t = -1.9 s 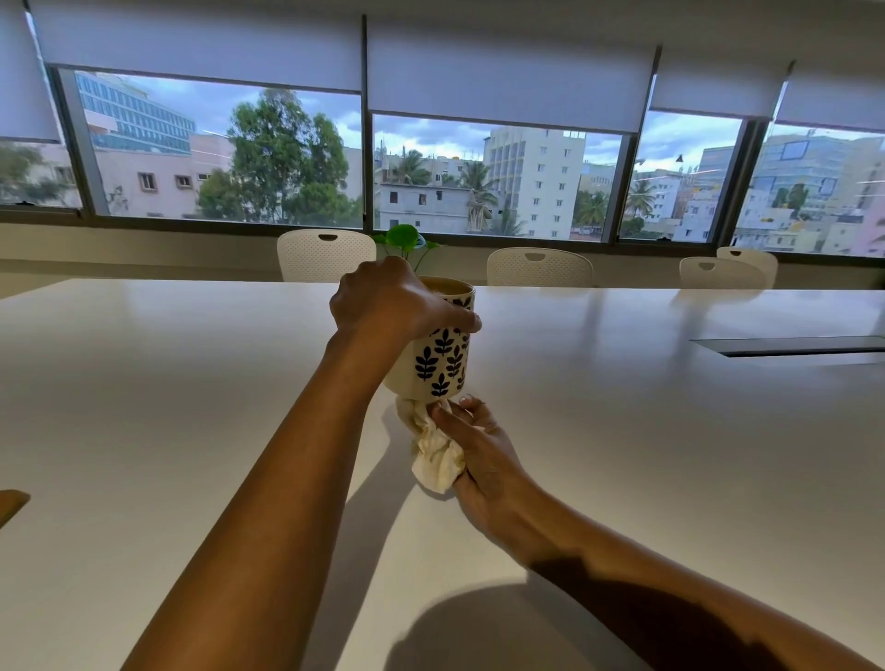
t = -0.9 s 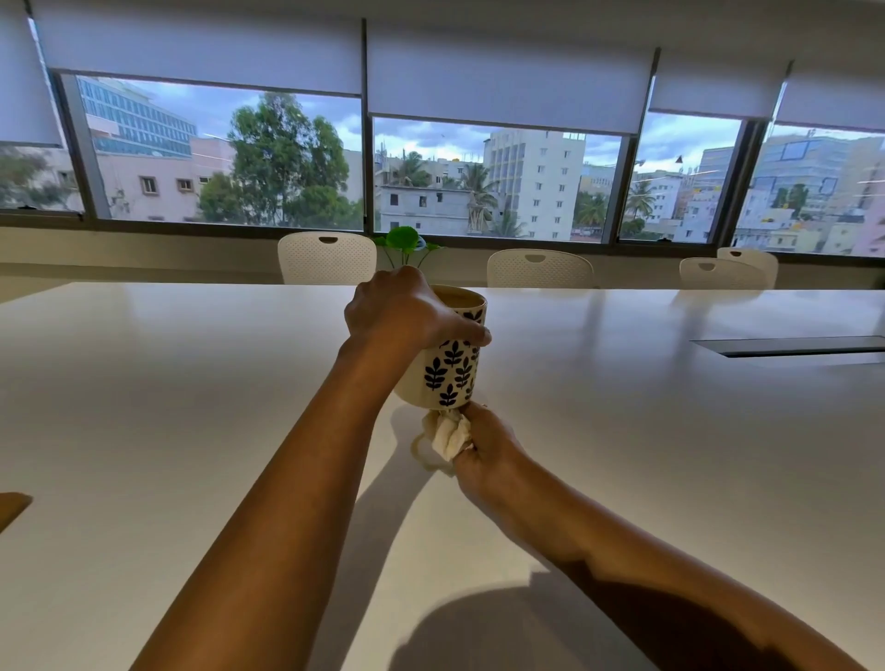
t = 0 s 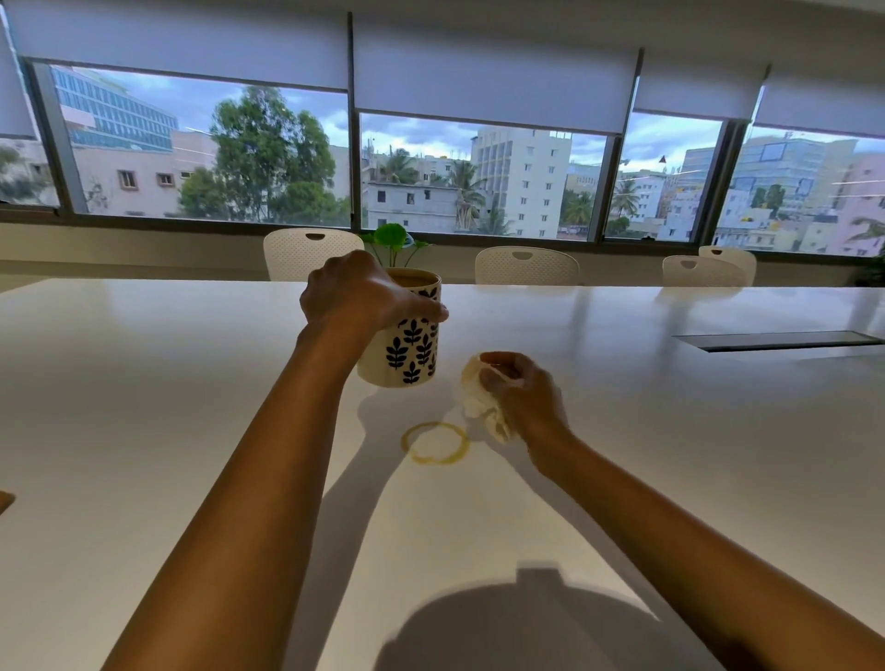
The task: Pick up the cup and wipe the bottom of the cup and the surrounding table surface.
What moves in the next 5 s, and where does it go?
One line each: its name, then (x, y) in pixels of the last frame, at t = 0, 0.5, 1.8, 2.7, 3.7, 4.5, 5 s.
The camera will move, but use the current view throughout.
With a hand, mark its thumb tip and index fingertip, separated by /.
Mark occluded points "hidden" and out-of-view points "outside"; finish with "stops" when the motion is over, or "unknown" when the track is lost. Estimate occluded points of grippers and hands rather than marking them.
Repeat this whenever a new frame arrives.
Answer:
cream mug with black leaf pattern: (401, 333) (393, 338) (386, 339) (358, 339) (353, 338) (349, 336) (343, 338)
crumpled tissue paper: (481, 398) (449, 424) (449, 425) (436, 386) (385, 428) (430, 379) (471, 381)
left hand: (446, 301)/(380, 290) (437, 308)/(370, 296) (433, 309)/(367, 290) (406, 310)/(340, 285) (402, 308)/(338, 285) (393, 308)/(329, 283) (391, 311)/(326, 284)
right hand: (486, 369)/(485, 355) (440, 426)/(437, 401) (452, 446)/(442, 412) (434, 399)/(433, 378) (379, 456)/(374, 419) (420, 389)/(425, 373) (302, 462)/(273, 436)

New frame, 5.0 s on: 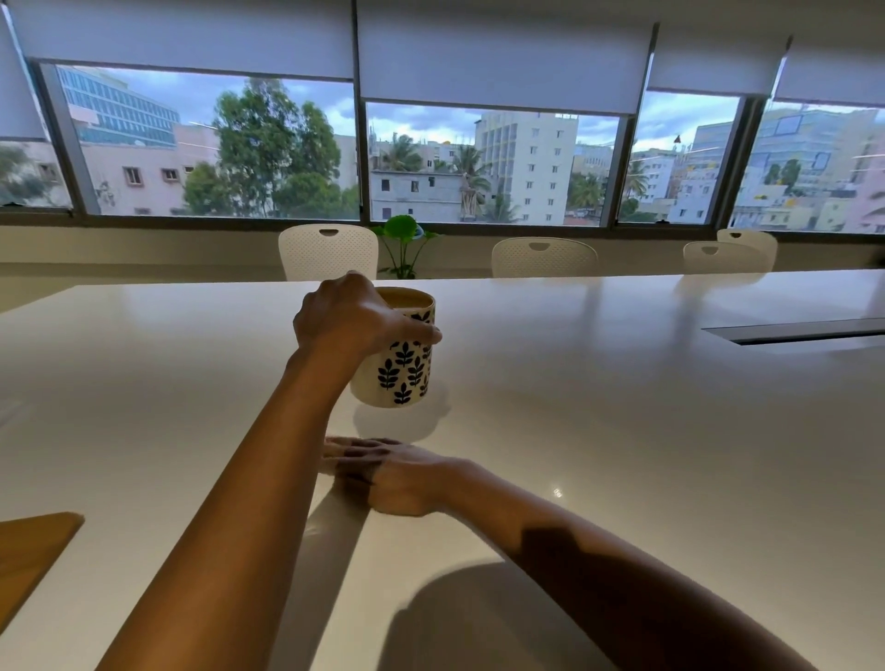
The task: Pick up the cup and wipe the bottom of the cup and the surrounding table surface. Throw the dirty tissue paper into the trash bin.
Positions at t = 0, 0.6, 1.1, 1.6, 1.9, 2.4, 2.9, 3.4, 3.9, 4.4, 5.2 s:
cream mug with black leaf pattern: (393, 353) (404, 363) (446, 377) (435, 369) (438, 375) (447, 384) (482, 398) (496, 406) stops
crumpled tissue paper: (509, 384) (556, 385) (516, 447) (581, 455) (607, 395) (496, 389) (555, 313) (574, 329) (567, 327) (492, 327) outside
left hand: (441, 325)/(370, 297) (451, 338)/(383, 312) (495, 353)/(421, 328) (480, 344)/(408, 313) (480, 351)/(412, 316) (487, 362)/(423, 328) (519, 373)/(457, 341) (535, 388)/(471, 352) (532, 379)/(463, 334) (464, 308)/(429, 298) outside
right hand: (353, 475)/(322, 448) (546, 395)/(548, 379) (508, 475)/(494, 438) (602, 489)/(565, 453) (593, 413)/(588, 394) (485, 380)/(460, 374) (564, 308)/(544, 290) (576, 318)/(559, 302) (570, 315)/(555, 301) (486, 316)/(485, 298) outside/(13, 457)

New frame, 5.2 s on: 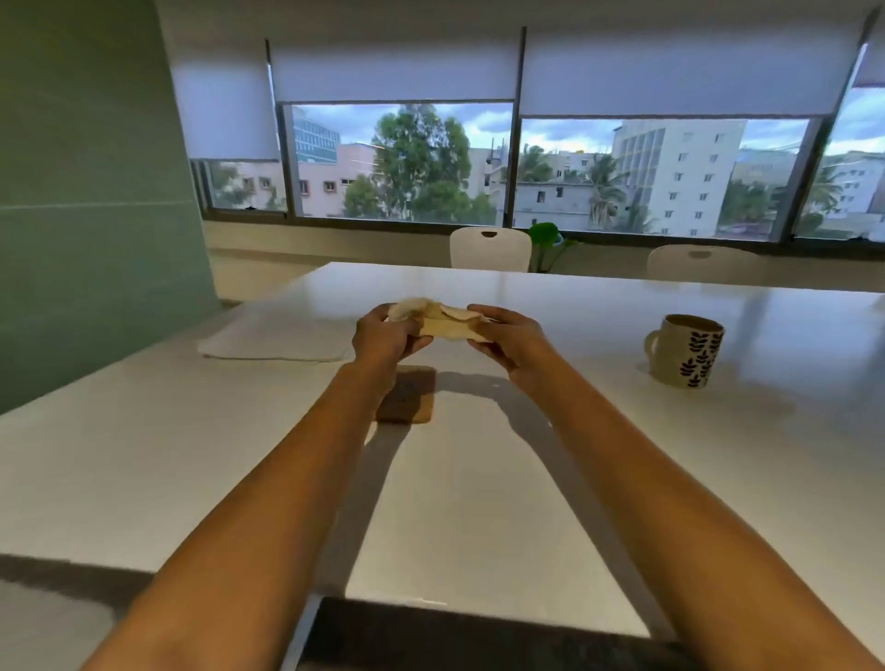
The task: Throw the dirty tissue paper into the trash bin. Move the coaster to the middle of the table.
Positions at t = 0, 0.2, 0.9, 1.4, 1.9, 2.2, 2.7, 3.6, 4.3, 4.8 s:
crumpled tissue paper: (440, 320) (306, 351) outside outside outside outside outside outside hidden hidden
left hand: (418, 324)/(410, 309) (314, 357)/(312, 340) outside outside outside outside outside outside outside/(2, 264) (272, 351)/(275, 344)
right hand: (471, 327)/(465, 314) (364, 343)/(363, 336) outside outside outside outside outside outside (56, 295)/(117, 264) (330, 337)/(370, 330)

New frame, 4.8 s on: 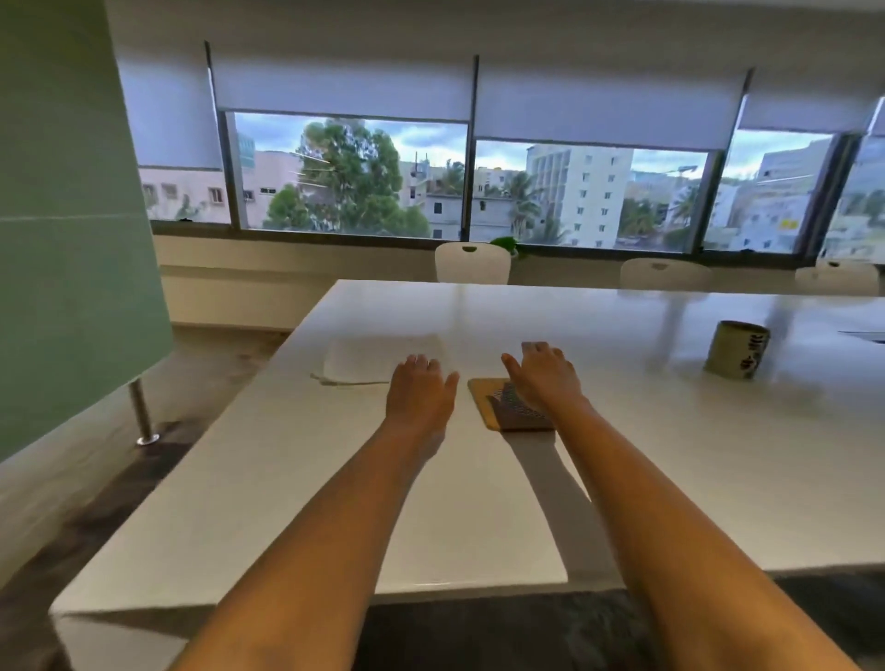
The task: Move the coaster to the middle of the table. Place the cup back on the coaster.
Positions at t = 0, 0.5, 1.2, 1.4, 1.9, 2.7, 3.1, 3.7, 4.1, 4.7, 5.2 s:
square wooden coaster with dark mesh circle: (516, 404) (523, 402) (520, 402) (515, 396) (529, 366) (646, 359) (669, 382) (667, 394) (671, 393) stops
left hand: (452, 372)/(431, 366) (491, 387)/(471, 388) (487, 382)/(480, 385) (471, 383)/(467, 387) (487, 358)/(477, 360) (603, 349)/(593, 353) (622, 365)/(623, 371) (624, 371)/(617, 382) (632, 374)/(622, 390) (640, 352)/(634, 368) (669, 315)/(664, 326)
right hand: (505, 355)/(525, 347) (546, 385)/(561, 391) (555, 386)/(564, 392) (550, 382)/(558, 391) (572, 358)/(577, 364) (682, 350)/(687, 357) (694, 373)/(700, 376) (690, 384)/(690, 390) (690, 386)/(690, 390) (699, 353)/(698, 347) (744, 318)/(766, 302)

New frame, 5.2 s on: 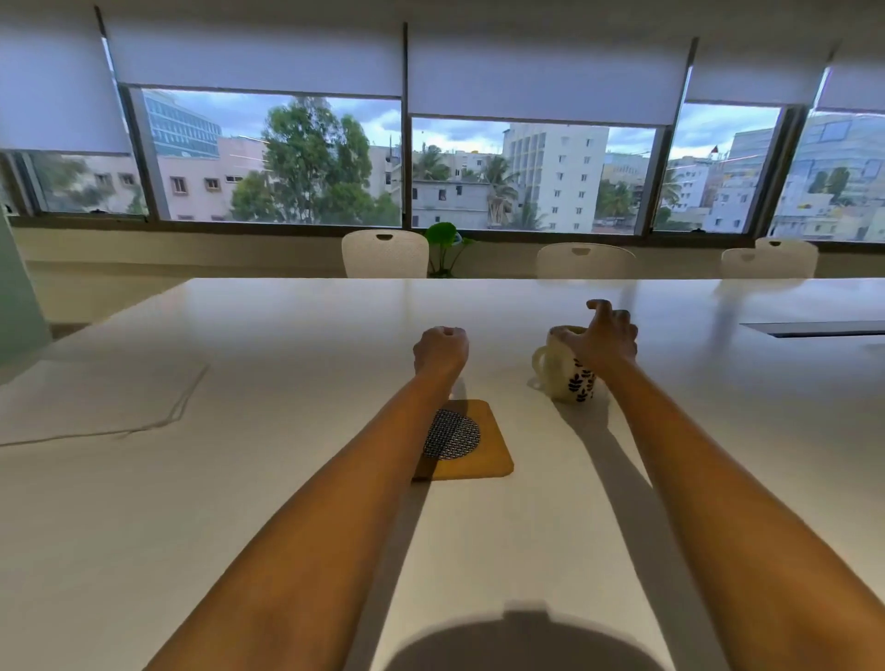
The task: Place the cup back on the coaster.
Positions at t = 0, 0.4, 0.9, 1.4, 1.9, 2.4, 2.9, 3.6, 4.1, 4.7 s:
cream mug with black leaf pattern: (567, 367) (571, 366) (573, 366) (564, 364) (513, 352) (465, 369) (460, 377) (457, 398) (443, 402) (442, 403)
left hand: (456, 328)/(461, 340) (527, 342)/(528, 352) (537, 339)/(539, 361) (530, 334)/(537, 356) (472, 320)/(482, 341) (419, 333)/(433, 357) (410, 343)/(423, 368) (404, 363)/(418, 393) (392, 370)/(405, 398) (391, 369)/(401, 397)
right hand: (558, 328)/(592, 305) (563, 358)/(601, 335) (558, 376)/(581, 356) (547, 363)/(582, 339) (493, 351)/(532, 325) (443, 365)/(490, 336) (437, 373)/(485, 341) (428, 396)/(479, 360) (416, 400)/(468, 364) (416, 401)/(469, 364)

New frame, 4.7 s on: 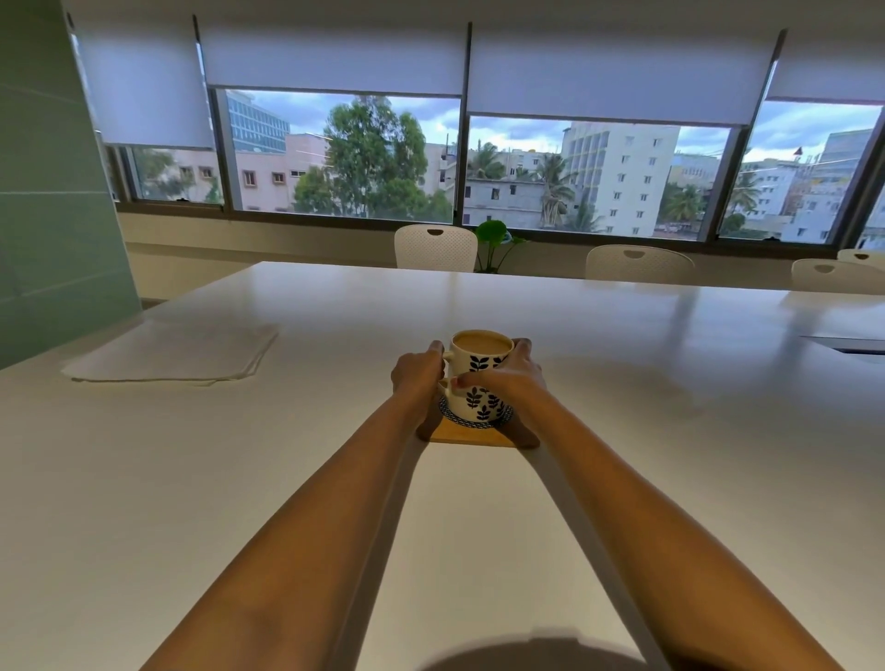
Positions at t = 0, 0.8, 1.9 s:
left hand: (435, 343)/(442, 369) (423, 340)/(439, 363) (426, 347)/(416, 337)
right hand: (455, 373)/(506, 346) (456, 375)/(503, 349) (501, 368)/(518, 351)

